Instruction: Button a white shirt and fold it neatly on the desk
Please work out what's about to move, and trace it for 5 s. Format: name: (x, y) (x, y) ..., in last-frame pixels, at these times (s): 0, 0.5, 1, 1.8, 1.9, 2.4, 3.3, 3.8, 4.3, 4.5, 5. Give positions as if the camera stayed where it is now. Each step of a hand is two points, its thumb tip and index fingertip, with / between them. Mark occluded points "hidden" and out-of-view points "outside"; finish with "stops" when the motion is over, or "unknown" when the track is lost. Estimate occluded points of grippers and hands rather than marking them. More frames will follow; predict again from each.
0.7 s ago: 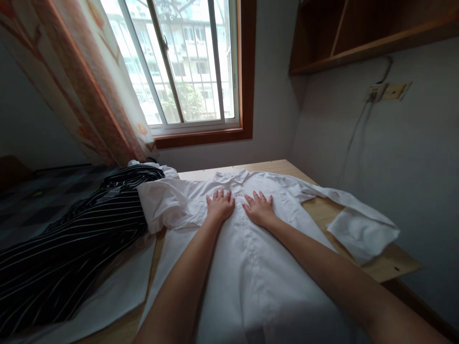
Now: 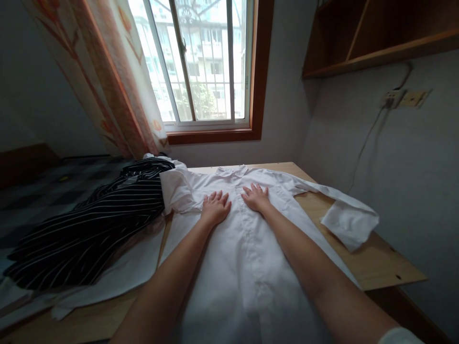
left hand: (230, 202)/(227, 194) (233, 201)/(236, 202) (235, 208)/(238, 204) stops
right hand: (241, 194)/(244, 187) (245, 194)/(243, 193) (246, 204)/(242, 202) stops

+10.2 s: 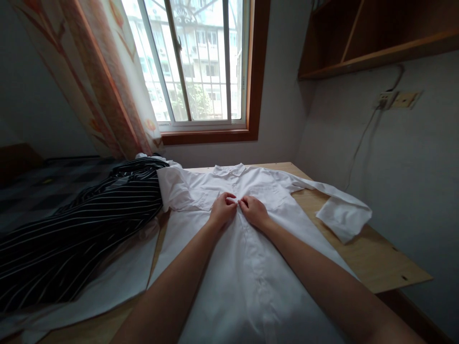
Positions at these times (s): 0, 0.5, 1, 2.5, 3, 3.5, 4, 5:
white long-sleeved button-up shirt: (243, 227) (244, 227) (245, 227) (245, 224) (244, 218) stops
right hand: (240, 201)/(239, 206) (240, 201)/(240, 208) (240, 202)/(240, 207) (248, 198)/(252, 190) (246, 196)/(249, 187) (248, 219)/(242, 217) (241, 223)/(242, 217) (251, 222)/(246, 223)

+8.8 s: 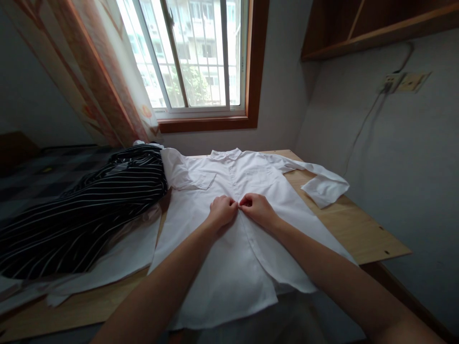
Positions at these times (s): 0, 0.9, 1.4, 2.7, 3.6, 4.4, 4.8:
white long-sleeved button-up shirt: (240, 204) (240, 203) (241, 202) (240, 200) (239, 200) (238, 191) (238, 191)
left hand: (235, 203)/(235, 208) (236, 201)/(237, 207) (239, 203)/(238, 208) (238, 201)/(238, 208) (233, 199)/(233, 198) (229, 194)/(230, 190) (236, 217)/(240, 216)
right hand: (241, 206)/(240, 208) (241, 205)/(243, 208) (242, 205)/(244, 207) (241, 201)/(241, 204) (247, 193)/(246, 197) (246, 187)/(246, 182) (247, 210)/(246, 212)

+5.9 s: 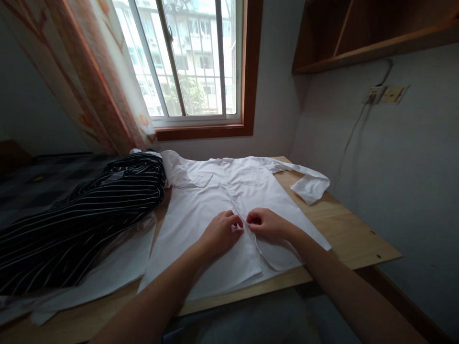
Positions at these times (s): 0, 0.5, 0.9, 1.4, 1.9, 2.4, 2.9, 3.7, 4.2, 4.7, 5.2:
left hand: (239, 231)/(243, 230) (242, 230)/(241, 231) (240, 228)/(240, 232) (242, 230)/(242, 230) (242, 229)/(243, 232) (242, 226)/(239, 230) (246, 225)/(240, 229) (247, 226)/(241, 232) (247, 215)/(239, 230) (243, 217)/(238, 227) (244, 219)/(238, 228)
right hand: (252, 227)/(250, 230) (251, 229)/(248, 230) (250, 227)/(246, 229) (250, 226)/(249, 228) (249, 225)/(248, 228) (246, 223)/(246, 226) (246, 222)/(244, 225) (243, 226)/(243, 227) (241, 226)/(242, 229) (240, 224)/(240, 226) (241, 220)/(244, 230)

